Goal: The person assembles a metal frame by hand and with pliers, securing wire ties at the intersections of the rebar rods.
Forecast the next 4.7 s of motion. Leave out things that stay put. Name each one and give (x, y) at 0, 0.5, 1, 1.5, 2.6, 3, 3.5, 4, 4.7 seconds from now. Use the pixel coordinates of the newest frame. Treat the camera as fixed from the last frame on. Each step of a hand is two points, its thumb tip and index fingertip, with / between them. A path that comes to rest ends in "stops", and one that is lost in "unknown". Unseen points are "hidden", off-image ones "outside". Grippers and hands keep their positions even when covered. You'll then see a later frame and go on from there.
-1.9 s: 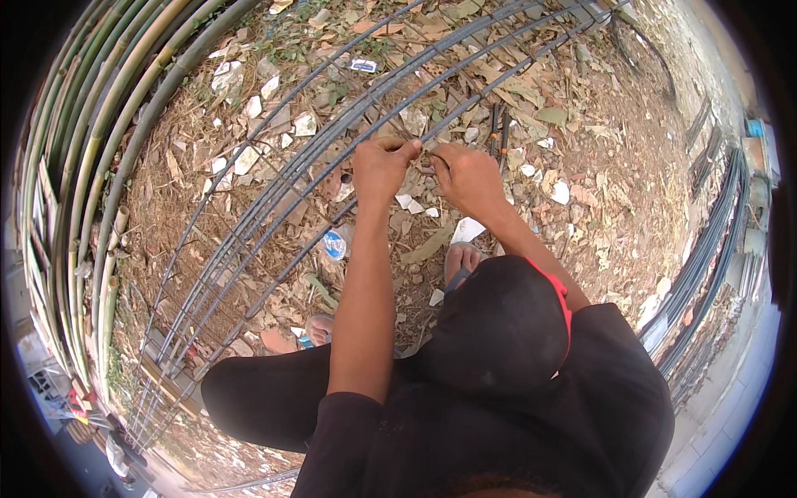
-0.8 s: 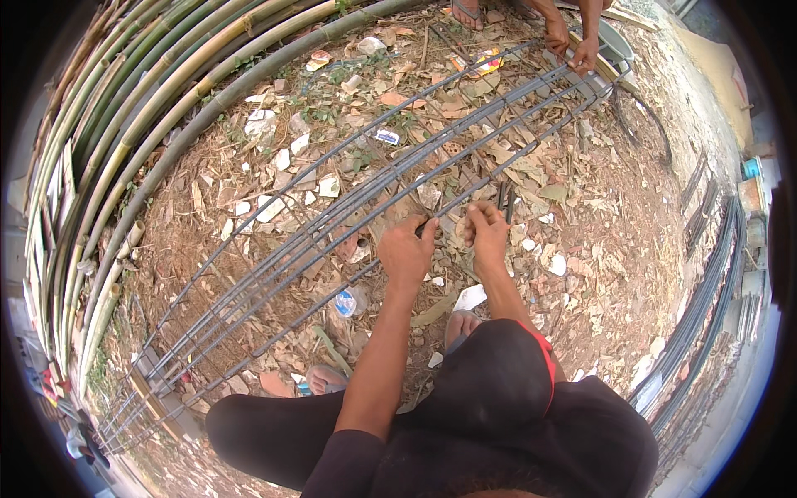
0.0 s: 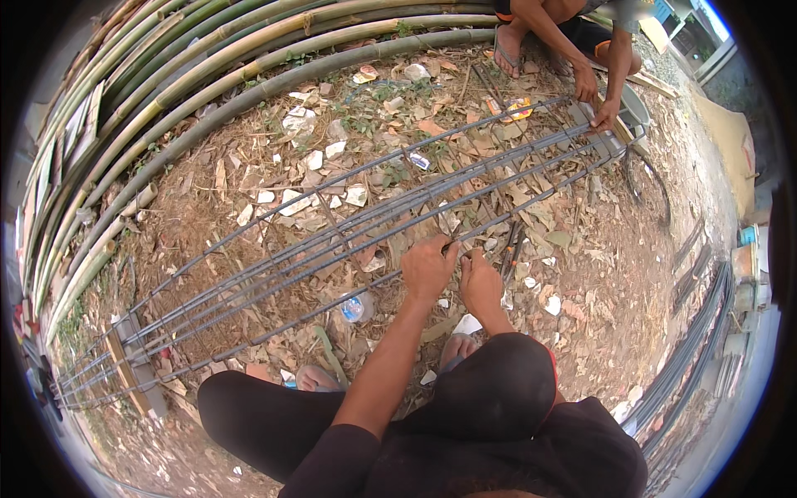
left hand: (458, 245)/(447, 242) (459, 244)/(448, 243) (457, 244)/(445, 246) (459, 247)/(449, 245) (456, 242)/(454, 238) (461, 235)/(454, 237) (463, 241)/(454, 243) (459, 240)/(449, 244) (440, 228)/(426, 240)
right hand: (463, 262)/(468, 260) (470, 312)/(472, 308) (475, 260)/(484, 245) (468, 268)/(473, 266) (471, 234)/(472, 225) (477, 238)/(477, 229) (475, 269)/(477, 261) (467, 251)/(468, 266) (443, 347)/(449, 344)

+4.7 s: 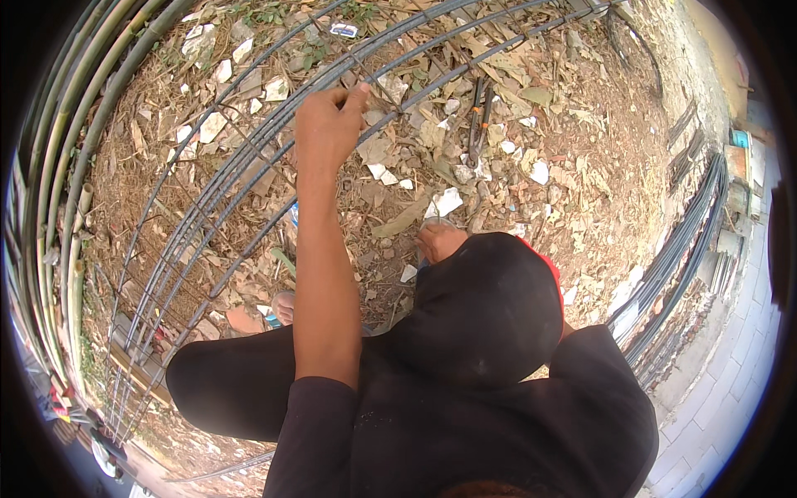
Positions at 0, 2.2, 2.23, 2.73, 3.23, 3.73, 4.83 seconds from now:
metal pincer pliers with orange band: (479, 118) (479, 118) (479, 118) (487, 153) (661, 121) (410, 108) (385, 127)
left hand: (372, 98)/(361, 116) (405, 187)/(400, 190) (415, 178)/(409, 181) (397, 98)/(387, 114) (396, 101)/(389, 116) (406, 99)/(399, 107) (410, 98)/(405, 110)
right hand: (417, 234)/(424, 229) (495, 131)/(484, 118) (496, 130)/(486, 117) (502, 159)/(510, 147) (667, 163)/(632, 160) (505, 140)/(489, 131) (475, 156)/(487, 143)

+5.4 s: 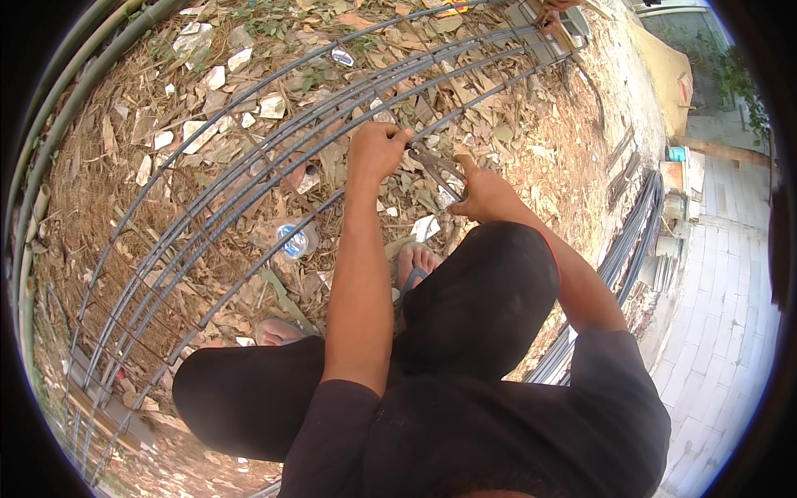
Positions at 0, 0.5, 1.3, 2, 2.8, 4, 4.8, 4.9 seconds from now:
metal pincer pliers with orange band: (438, 171) (442, 160) (445, 162) (443, 160) (448, 172) (457, 162) (432, 210) (477, 192)
right hand: (450, 209)/(449, 177) (460, 174)/(470, 165) (469, 176)/(475, 162) (472, 186)/(463, 154) (455, 213)/(464, 186) (482, 187)/(484, 173) (452, 199)/(438, 203) (479, 195)/(473, 194)

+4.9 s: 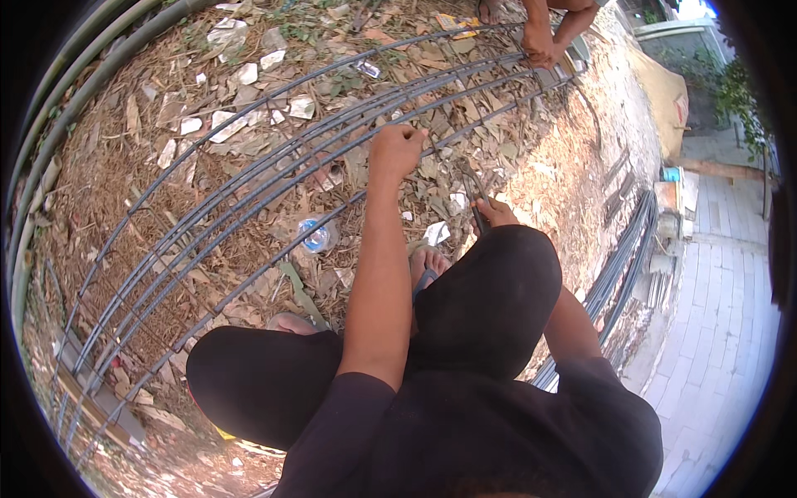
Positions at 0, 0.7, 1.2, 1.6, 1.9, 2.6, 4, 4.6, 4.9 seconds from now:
curved bundle of thin tie wire: (588, 106) (588, 106) hidden hidden hidden hidden (531, 180) (543, 181) (572, 196)
left hand: (427, 132)/(418, 140) (424, 139)/(409, 145) (400, 133)/(383, 143) (400, 150)/(391, 162) (388, 158)/(377, 166) (404, 153)/(390, 160) (465, 215)/(455, 220) (481, 222)/(473, 223) (497, 218)/(488, 224)
right hand: (479, 204)/(473, 204) (491, 217)/(483, 195) (539, 135)/(539, 134) (492, 143)/(491, 144) (474, 161)/(473, 163) (462, 189)/(462, 191) (478, 219)/(472, 227) (490, 193)/(470, 197) (520, 195)/(505, 200)

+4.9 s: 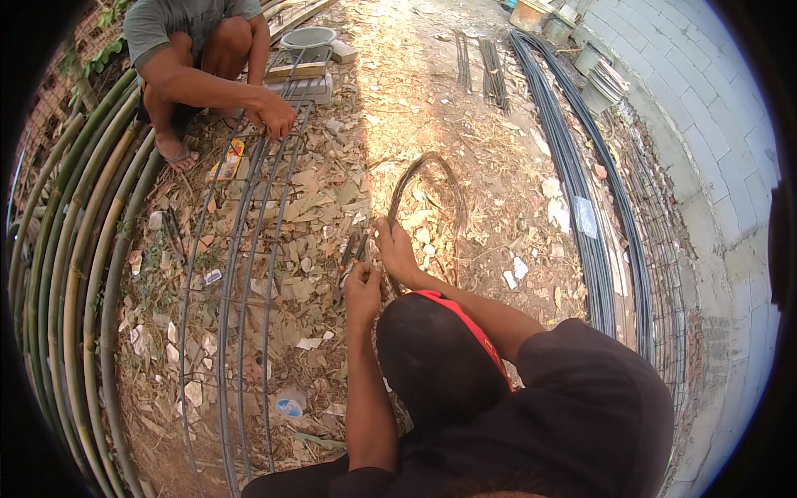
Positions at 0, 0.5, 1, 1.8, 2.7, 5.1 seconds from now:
curved bundle of thin tie wire: (416, 164) (484, 145) (554, 91) (408, 135) (338, 315) hidden
single strand of thin tie wire: (374, 255) (363, 247) (280, 287) (278, 302) (157, 275) (115, 366)
left hand: (379, 266)/(380, 275) (356, 254)/(357, 273) (268, 288)/(260, 311) (275, 303)/(268, 332) (99, 307)/(106, 314) (129, 421)/(140, 418)
right hand: (379, 222)/(380, 235) (460, 154)/(467, 148) (538, 90)/(538, 101) (401, 146)/(405, 138) (197, 265)/(189, 269) (115, 309)/(112, 306)

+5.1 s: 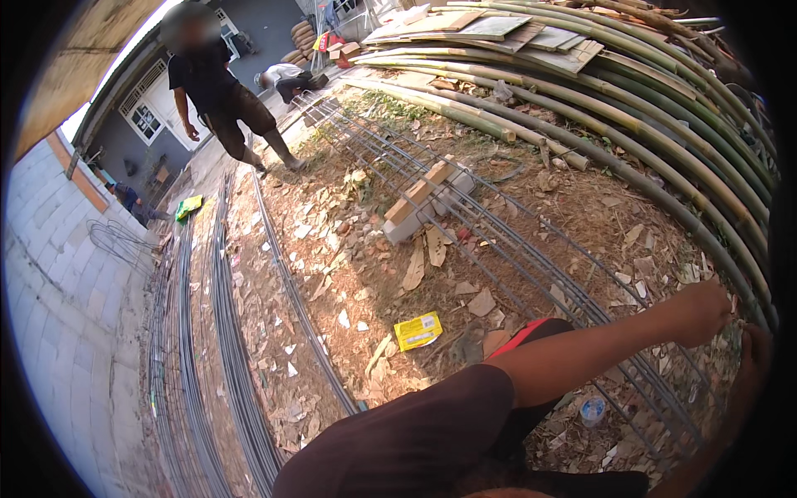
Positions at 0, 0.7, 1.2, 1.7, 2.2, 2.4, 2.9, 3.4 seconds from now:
single strand of thin tie wire: (737, 319) (748, 324) (747, 310) (758, 308) (716, 288) (696, 285) (696, 301) (692, 324)
left hand: (721, 317)/(712, 322) (736, 331)/(726, 338) (740, 322)/(730, 331) (744, 317)/(737, 332) (721, 216)/(722, 231) (694, 175)/(704, 192) (676, 164)/(688, 169) (693, 167)/(701, 168)
right hand: (751, 339)/(752, 332) (759, 324)/(759, 311) (756, 316)/(753, 303) (761, 319)/(759, 304) (708, 313)/(712, 291) (702, 316)/(701, 302) (706, 397)/(707, 385) (680, 435)/(670, 444)

